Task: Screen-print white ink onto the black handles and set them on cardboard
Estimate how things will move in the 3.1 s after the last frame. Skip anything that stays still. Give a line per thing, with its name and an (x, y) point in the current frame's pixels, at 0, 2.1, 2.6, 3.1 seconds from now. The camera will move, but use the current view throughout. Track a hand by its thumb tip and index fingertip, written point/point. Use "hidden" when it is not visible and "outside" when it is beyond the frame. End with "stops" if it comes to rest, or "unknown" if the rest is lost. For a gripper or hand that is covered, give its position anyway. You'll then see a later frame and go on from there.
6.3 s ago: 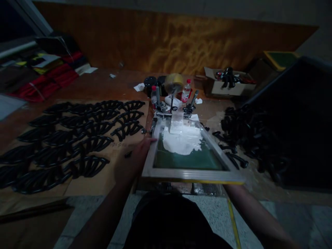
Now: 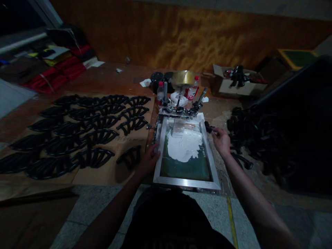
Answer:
aluminium screen-printing frame: (185, 149) (204, 113) (204, 113) (188, 149)
black handle: hidden (235, 150) (193, 147) hidden
right hand: (207, 131)/(205, 126) (224, 154)/(223, 152) (197, 150)/(193, 147) (206, 139)/(202, 139)

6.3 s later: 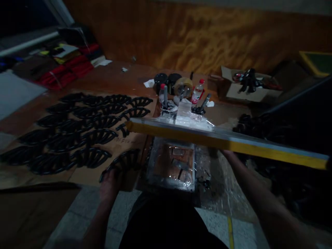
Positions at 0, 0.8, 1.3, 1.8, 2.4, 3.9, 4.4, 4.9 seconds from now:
aluminium screen-printing frame: (200, 133) (200, 133) (200, 133) (183, 162) (180, 158) (192, 125) stops
small ink squeegee: (184, 111) (184, 111) (184, 111) (184, 111) (173, 165) (185, 111) stops
black handle: hidden hidden (175, 157) hidden hidden hidden (105, 178) (108, 169)
left hand: (120, 173)/(118, 170) (157, 147)/(155, 142) (154, 135)/(154, 133) (153, 152)/(156, 150) (156, 161)/(155, 152) unknown

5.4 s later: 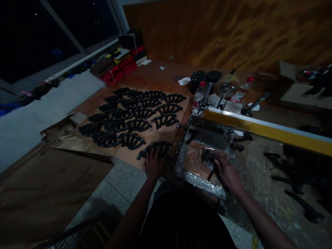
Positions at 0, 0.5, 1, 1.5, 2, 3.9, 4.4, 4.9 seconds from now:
aluminium screen-printing frame: (249, 124) (249, 124) (249, 124) (237, 158) (214, 161) (263, 134) (263, 134) (229, 162)
small ink squeegee: (232, 111) (232, 111) (232, 111) (232, 111) (213, 150) (233, 113) stops
black handle: (154, 149) (154, 140) (158, 134) (154, 136) stops
black handle: (148, 151) (148, 141) (154, 135) (150, 136) stops
black handle: (142, 154) (144, 142) (149, 136) (146, 138) stops
black handle: (159, 148) (159, 140) (163, 134) (158, 136) stops
black handle: (164, 147) (164, 140) (167, 135) (163, 136) stops
black handle: (210, 157) (206, 158) (205, 157) hidden hidden (156, 151) (163, 150) (162, 155)
left hand: (162, 159)/(157, 151) (162, 152)/(160, 143) (165, 139)/(162, 133) (188, 133)/(196, 138) (187, 156)/(187, 150) (155, 157)/(157, 155) (168, 142)/(167, 145) (189, 146)/(192, 146)
right hand: (216, 161)/(212, 156) (211, 161)/(209, 155) (200, 165)/(198, 153) (270, 154)/(260, 155) (214, 156)/(211, 153) unknown

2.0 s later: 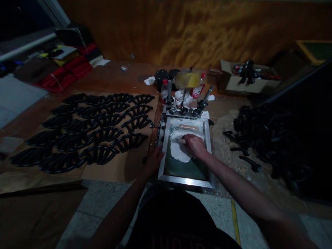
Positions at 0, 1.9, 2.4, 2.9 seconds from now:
aluminium screen-printing frame: (186, 149) (207, 118) (207, 118) (194, 147)
small ink squeegee: (183, 140) (190, 105) stops
left hand: (163, 152)/(163, 146) (132, 163)/(134, 160) (142, 144)/(142, 148) (161, 143)/(164, 141)

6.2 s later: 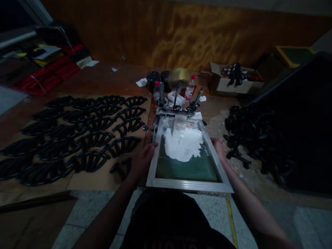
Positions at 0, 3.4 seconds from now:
left hand: (154, 146)/(156, 143) (150, 139)/(157, 139)

